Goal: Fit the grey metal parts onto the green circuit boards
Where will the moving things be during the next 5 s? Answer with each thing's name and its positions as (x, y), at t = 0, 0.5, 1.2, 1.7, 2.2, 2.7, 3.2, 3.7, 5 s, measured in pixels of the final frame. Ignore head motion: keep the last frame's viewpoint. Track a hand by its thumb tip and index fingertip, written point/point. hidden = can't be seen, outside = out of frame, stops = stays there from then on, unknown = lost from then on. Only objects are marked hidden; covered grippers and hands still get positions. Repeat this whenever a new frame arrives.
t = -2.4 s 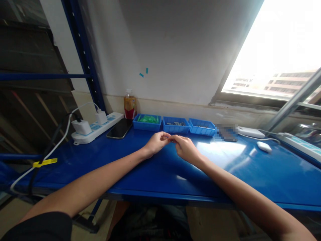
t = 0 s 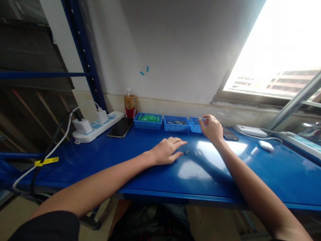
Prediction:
blue plastic bin: (197, 125) (197, 125) (197, 125) (197, 125) (197, 125) (205, 126) (204, 127) (205, 128) (204, 129)
blue plastic bin: (177, 124) (177, 124) (177, 124) (177, 124) (177, 124) (177, 124) (177, 124) (177, 124) (180, 133)
small grey metal part: (186, 153) (174, 146) (173, 137) (174, 136) (174, 137) hidden hidden hidden hidden
pile of grey metal cylinders: (177, 123) (177, 123) (177, 123) (177, 123) (177, 123) (177, 123) (177, 123) hidden (179, 133)
left hand: (182, 155)/(189, 145) (174, 149)/(175, 149) (174, 135)/(173, 141) (175, 139)/(174, 138) (174, 134)/(173, 143) (176, 148)/(174, 149) (175, 151)/(175, 149) (182, 134)/(180, 122) (173, 141)/(173, 135)
right hand: (200, 120)/(202, 119) (183, 139)/(175, 137) (173, 140)/(173, 139) (175, 138)/(174, 140) (176, 137)/(175, 138) (193, 128)/(198, 126) (190, 130)/(195, 125) (195, 124)/(198, 130) (210, 128)/(209, 126)

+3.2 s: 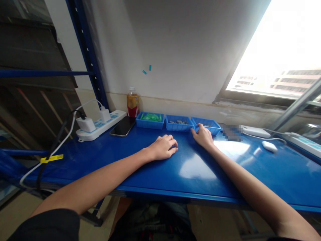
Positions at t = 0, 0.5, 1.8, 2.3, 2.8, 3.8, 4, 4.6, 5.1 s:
blue plastic bin: (207, 127) (207, 127) (206, 129) (204, 128) (204, 124) (198, 129) (198, 129) (197, 125) (200, 125)
blue plastic bin: (179, 123) (179, 123) (182, 133) (178, 123) stops
pile of grey metal cylinders: (179, 122) hidden (181, 133) (178, 122) stops
left hand: (177, 150)/(177, 149) (184, 133)/(182, 122) (175, 141)/(175, 134) (174, 129)/(171, 125) (204, 129)/(197, 123) unknown
right hand: (192, 129)/(197, 125) (197, 124)/(199, 130) (212, 128)/(211, 126) (210, 124)/(209, 125) (207, 124)/(209, 123) (192, 127)/(197, 124) (191, 127)/(196, 124) (190, 130)/(193, 126) (203, 123)/(205, 122)

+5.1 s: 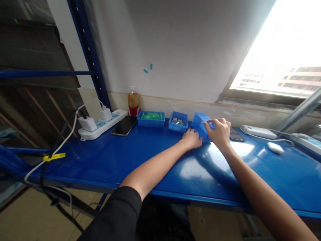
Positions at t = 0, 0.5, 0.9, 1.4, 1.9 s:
blue plastic bin: (202, 125) (207, 127) (204, 128) (212, 129) (212, 129)
blue plastic bin: (179, 122) (179, 122) (179, 121) (182, 124) (194, 123)
pile of grey metal cylinders: (178, 121) (178, 121) (182, 122) (187, 122) (193, 123)
left hand: (203, 139)/(199, 134) (198, 136)/(197, 129) (183, 135)/(184, 125) (185, 134)/(181, 128) (187, 132)/(193, 129)
right hand: (205, 123)/(207, 122) (220, 124)/(220, 128) (212, 120)/(212, 120) (190, 124)/(192, 123) (194, 126)/(201, 121)

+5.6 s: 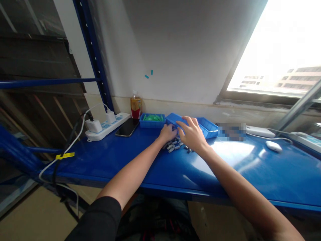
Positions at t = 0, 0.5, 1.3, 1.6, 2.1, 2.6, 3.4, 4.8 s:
blue plastic bin: (208, 128) (208, 128) (208, 128) (208, 128) (208, 128) (201, 124) stops
blue plastic bin: (177, 123) (188, 122) (180, 117) (178, 117) (177, 120) (181, 119) stops
right hand: (180, 128)/(176, 123) (198, 116)/(196, 115) (192, 110)/(191, 111) (189, 113)/(189, 114) (189, 114)/(190, 115) (198, 128)/(200, 125) (196, 130)/(197, 129) (196, 131)/(196, 130)

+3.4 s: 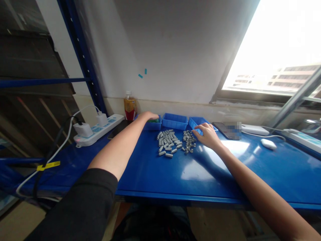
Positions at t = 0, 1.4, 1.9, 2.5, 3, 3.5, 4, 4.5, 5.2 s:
bunch of green circuit boards: (154, 120) (154, 120) (157, 122) (157, 121) (168, 121) (176, 135) stops
left hand: (160, 119)/(153, 119) (161, 120)/(158, 113) (161, 121)/(155, 108) (159, 119)/(153, 110) (168, 119)/(163, 110) (179, 131)/(174, 124) (178, 127)/(172, 127) (152, 114)/(146, 114) (160, 127)/(153, 123)

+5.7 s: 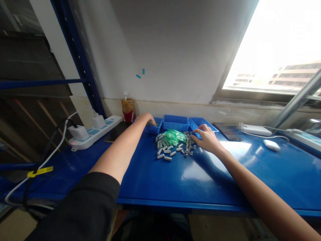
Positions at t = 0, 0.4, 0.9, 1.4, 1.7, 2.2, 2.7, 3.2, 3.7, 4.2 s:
blue plastic bin: (152, 126) (152, 126) (152, 126) (152, 126) (152, 126) (152, 126) (144, 124) (147, 119) (146, 121) (145, 122)
bunch of green circuit boards: (174, 137) (174, 137) (174, 137) (180, 140) (186, 143) (176, 139) stops
bunch of green circuit boards: hidden hidden (161, 111) (184, 136) (189, 145) (184, 155) stops
right hand: (192, 135)/(192, 133) (192, 136)/(192, 133) (192, 135)/(192, 133) (192, 136)/(192, 133) (194, 135)/(193, 131) (208, 132)/(203, 127) (190, 187)/(186, 162) (189, 131)/(192, 121) (183, 123)/(186, 120) (175, 140)/(175, 135)

